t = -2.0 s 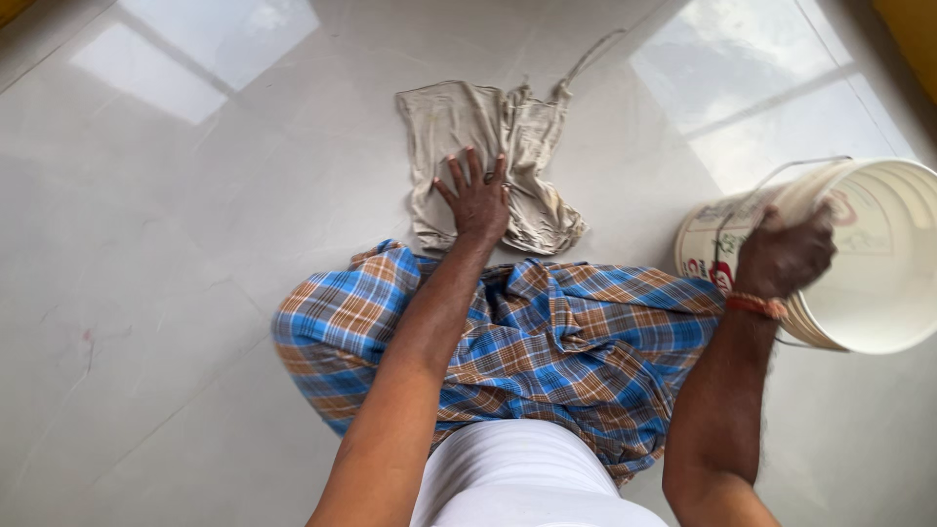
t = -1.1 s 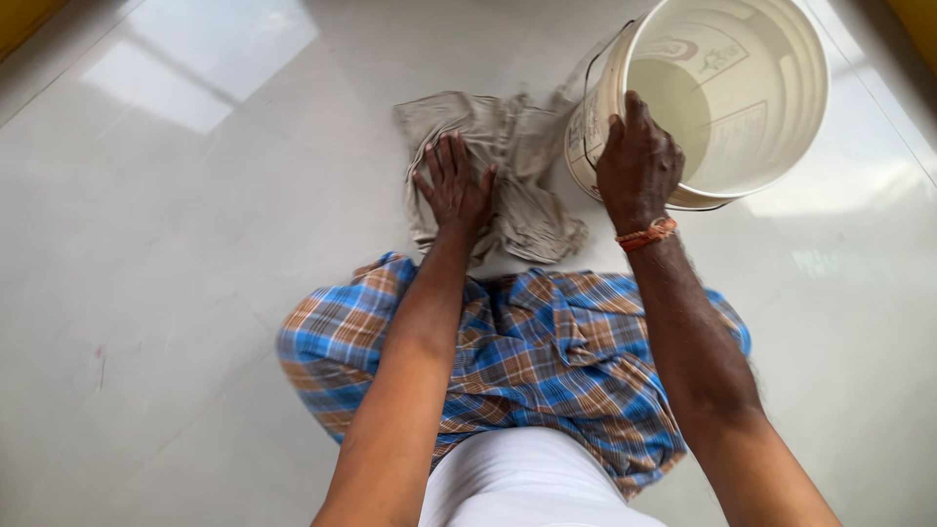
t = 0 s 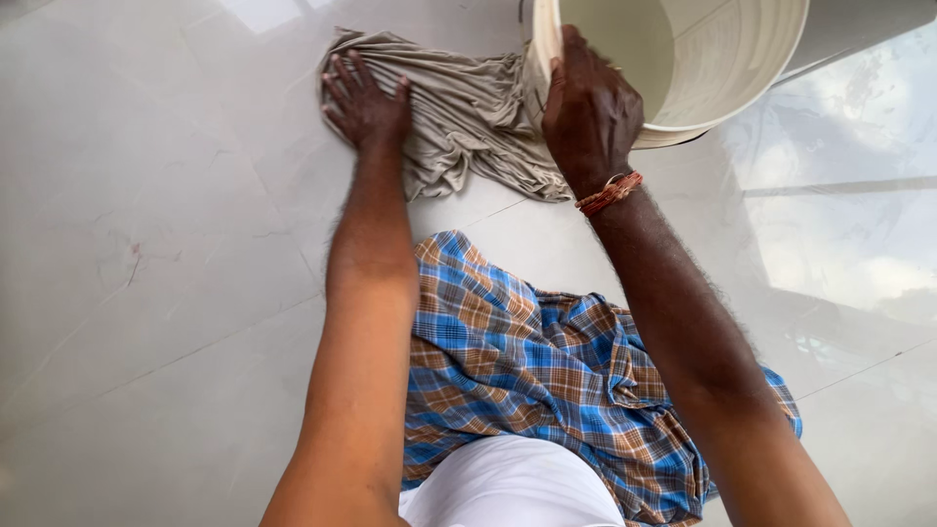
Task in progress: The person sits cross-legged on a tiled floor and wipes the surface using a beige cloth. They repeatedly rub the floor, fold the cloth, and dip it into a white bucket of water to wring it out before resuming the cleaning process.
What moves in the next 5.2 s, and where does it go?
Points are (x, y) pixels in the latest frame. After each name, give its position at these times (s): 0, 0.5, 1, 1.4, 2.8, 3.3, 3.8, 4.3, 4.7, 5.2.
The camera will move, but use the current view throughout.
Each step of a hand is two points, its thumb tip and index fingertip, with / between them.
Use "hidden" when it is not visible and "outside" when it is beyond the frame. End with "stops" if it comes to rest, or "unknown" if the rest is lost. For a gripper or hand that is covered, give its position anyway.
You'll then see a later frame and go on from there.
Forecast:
beige cloth: (439, 114) (417, 115) (431, 78) (447, 103) (402, 197) (390, 238) (386, 253) (384, 248) (379, 171) (345, 70)
white plastic bucket: (656, 51) (717, 91) stops
left hand: (407, 79)/(350, 51) (452, 196)/(429, 162) (389, 91)/(378, 80) (330, 57)/(328, 53) (232, 260)/(236, 242) (385, 291)/(354, 261) (405, 289)/(351, 268) (401, 273)/(347, 247) (371, 160)/(314, 130) (339, 58)/(277, 13)
right hand: (556, 67)/(565, 27) (529, 210)/(523, 181) (550, 77)/(538, 57) (570, 67)/(563, 63) (562, 90)/(545, 110) (477, 240)/(473, 204) (422, 280)/(444, 227) (413, 265)/(435, 211) (383, 158)/(402, 100) (353, 62)/(370, 2)

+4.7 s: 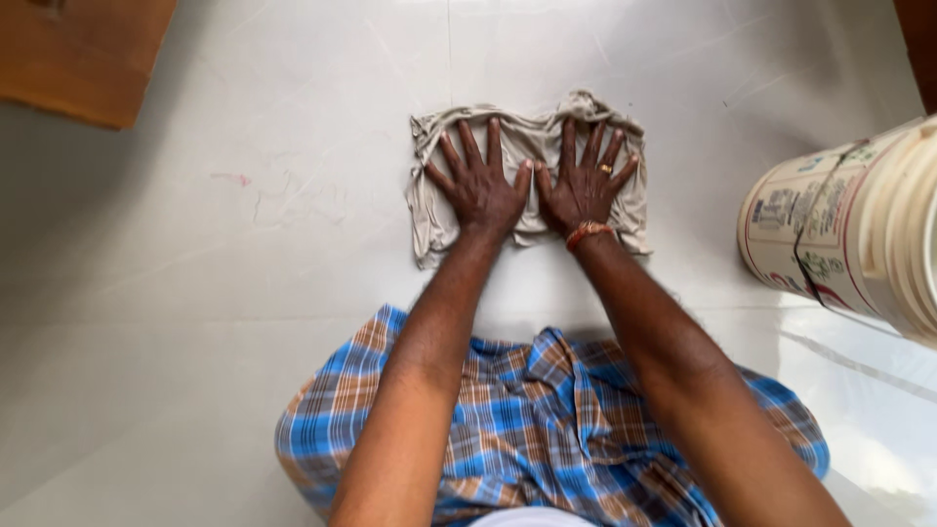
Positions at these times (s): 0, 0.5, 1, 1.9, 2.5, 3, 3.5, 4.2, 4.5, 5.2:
beige cloth: (527, 176) (535, 77) (524, 195) (514, 257) (526, 246) (566, 153) (568, 125) (537, 236) (535, 234) (542, 232)
left hand: (529, 162)/(489, 118) (537, 64)/(501, 9) (532, 245)/(501, 197) (520, 309)/(493, 263) (522, 263)/(496, 216) (561, 151)/(528, 102) (566, 137)/(535, 86) (535, 302)/(508, 255) (537, 287)/(509, 243) (536, 260)/(509, 220)
right hand: (535, 165)/(574, 121) (545, 73)/(580, 28) (537, 252)/(558, 207) (523, 322)/(540, 277) (527, 272)/(550, 229) (568, 147)/(606, 103) (577, 147)/(617, 99) (536, 307)/(566, 261) (542, 296)/(572, 252) (553, 250)/(587, 207)

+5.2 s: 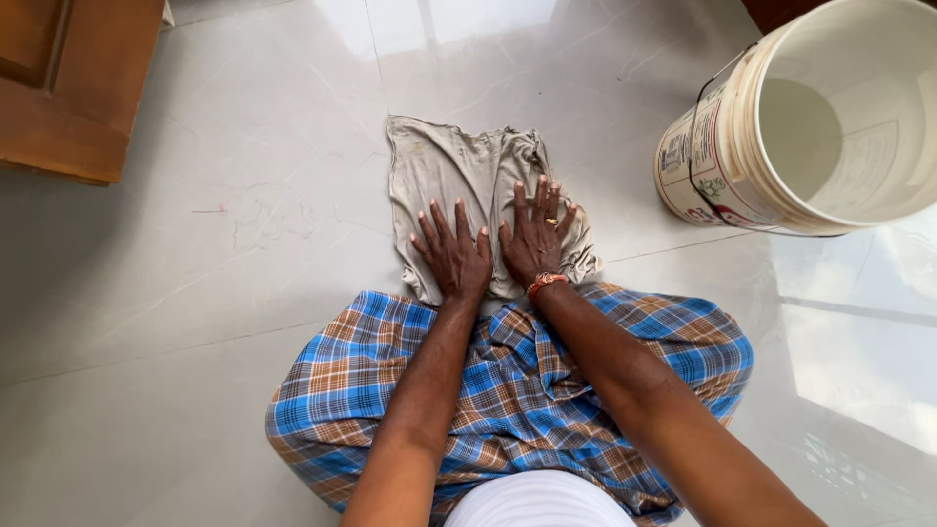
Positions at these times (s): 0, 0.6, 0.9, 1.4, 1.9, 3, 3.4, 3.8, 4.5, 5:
beige cloth: (488, 208) (493, 199) (502, 180) (502, 111) outside outside outside (528, 133) (517, 203) (508, 136)
left hand: (485, 231)/(457, 201) (493, 203)/(475, 168) (507, 145)/(484, 105) (478, 62)/(458, 31) outside outside outside (516, 164)/(492, 122) (503, 241)/(462, 206) (500, 169)/(458, 134)
right hand: (501, 223)/(522, 181) (498, 201)/(520, 161) (511, 150)/(542, 114) (538, 59)/(555, 17) outside outside outside (520, 152)/(545, 108) (504, 234)/(532, 189) (495, 149)/(525, 99)

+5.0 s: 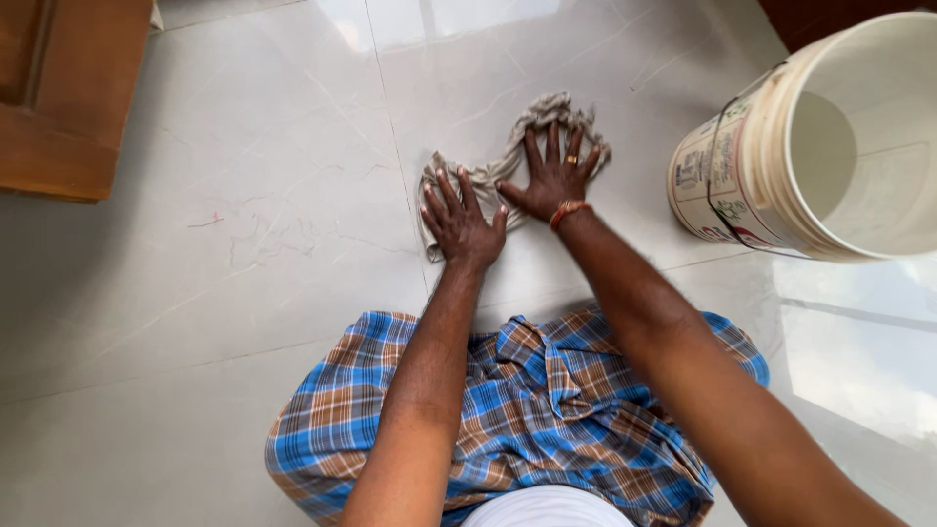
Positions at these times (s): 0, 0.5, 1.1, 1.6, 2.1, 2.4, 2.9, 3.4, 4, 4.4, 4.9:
beige cloth: (512, 173) (514, 166) (520, 236) (517, 226) (508, 238) (475, 237) (415, 215) (427, 248) (423, 244) (385, 228) (312, 200)
left hand: (504, 210)/(457, 172) (505, 216)/(462, 174) (513, 296)/(470, 248) (479, 297)/(478, 248) (446, 269)/(439, 239) (396, 230)/(389, 207) (339, 280)/(340, 250) (439, 275)/(395, 236) (424, 260)/(379, 240) (354, 219)/(306, 213) (274, 176)/(224, 171)
right hand: (499, 186)/(530, 131) (508, 198)/(533, 147) (509, 291)/(530, 236) (563, 262)/(550, 248) (544, 253)/(555, 240) (541, 219)/(540, 212) (539, 219)/(535, 212) (492, 287)/(495, 240) (443, 297)/(437, 253) (392, 267)/(375, 231) (365, 272)/(341, 235)

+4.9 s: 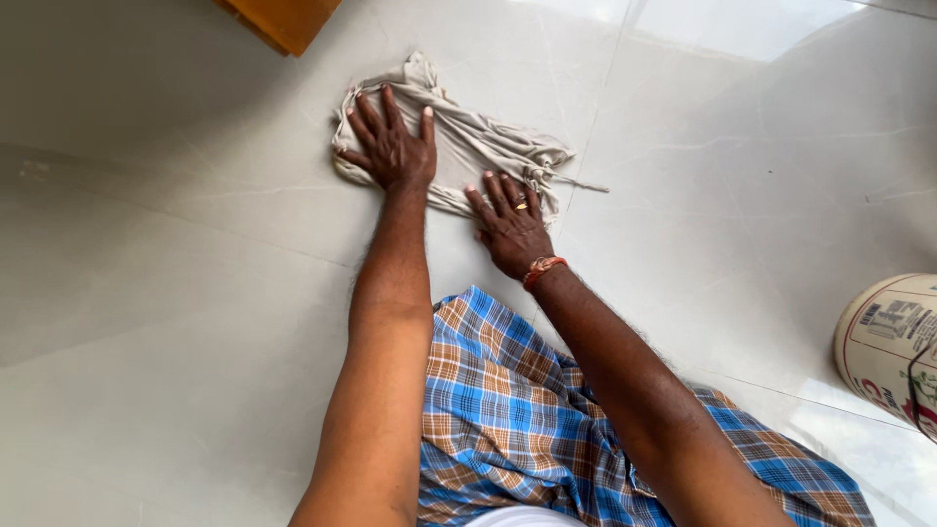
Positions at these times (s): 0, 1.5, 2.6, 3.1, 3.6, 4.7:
beige cloth: (454, 146) (490, 208) (529, 65) (548, 207) (562, 216) (587, 230)
left hand: (429, 111)/(381, 89) (538, 189)/(485, 155) (587, 104)/(594, 45) (597, 274)/(598, 222) (561, 278)/(529, 228) (537, 279)/(539, 259)
right hand: (477, 235)/(468, 191) (548, 275)/(568, 235) (525, 193)/(558, 143) (563, 340)/(591, 295) (631, 318)/(669, 288) (743, 310)/(745, 289)

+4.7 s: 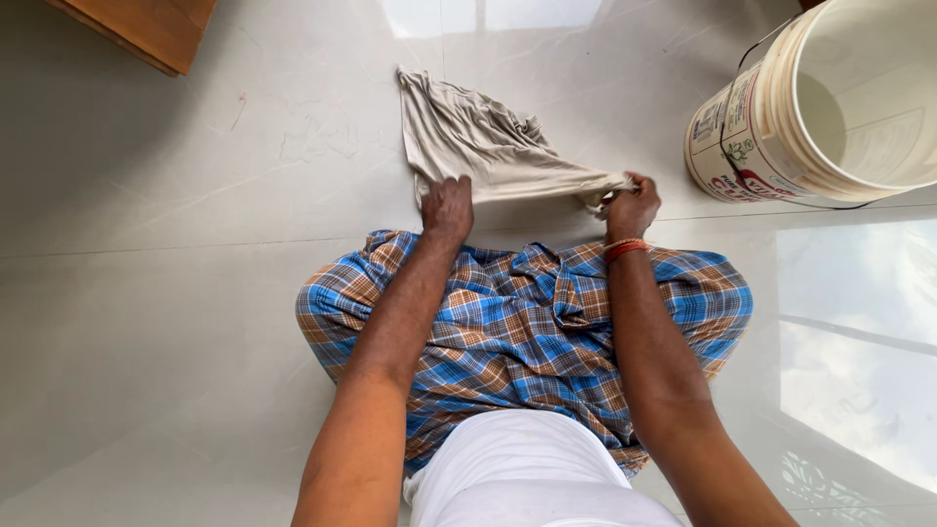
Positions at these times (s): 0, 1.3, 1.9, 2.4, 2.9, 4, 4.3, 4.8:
beige cloth: (490, 154) (573, 82) (527, 157) (509, 155) (513, 98) (520, 205) (518, 195) (524, 104)
left hand: (461, 207)/(460, 190) (411, 111)/(414, 91) (418, 169)/(404, 138) (487, 168)/(437, 149) (497, 94)/(450, 59) (520, 248)/(504, 198) (519, 233)/(506, 184) (520, 137)/(508, 88)
right hand: (629, 189)/(627, 173) (765, 102)/(761, 94) (625, 149)/(638, 122) (532, 164)/(574, 132) (518, 92)/(578, 65) (523, 239)/(537, 194) (521, 224)/(535, 181) (524, 128)/(544, 88)

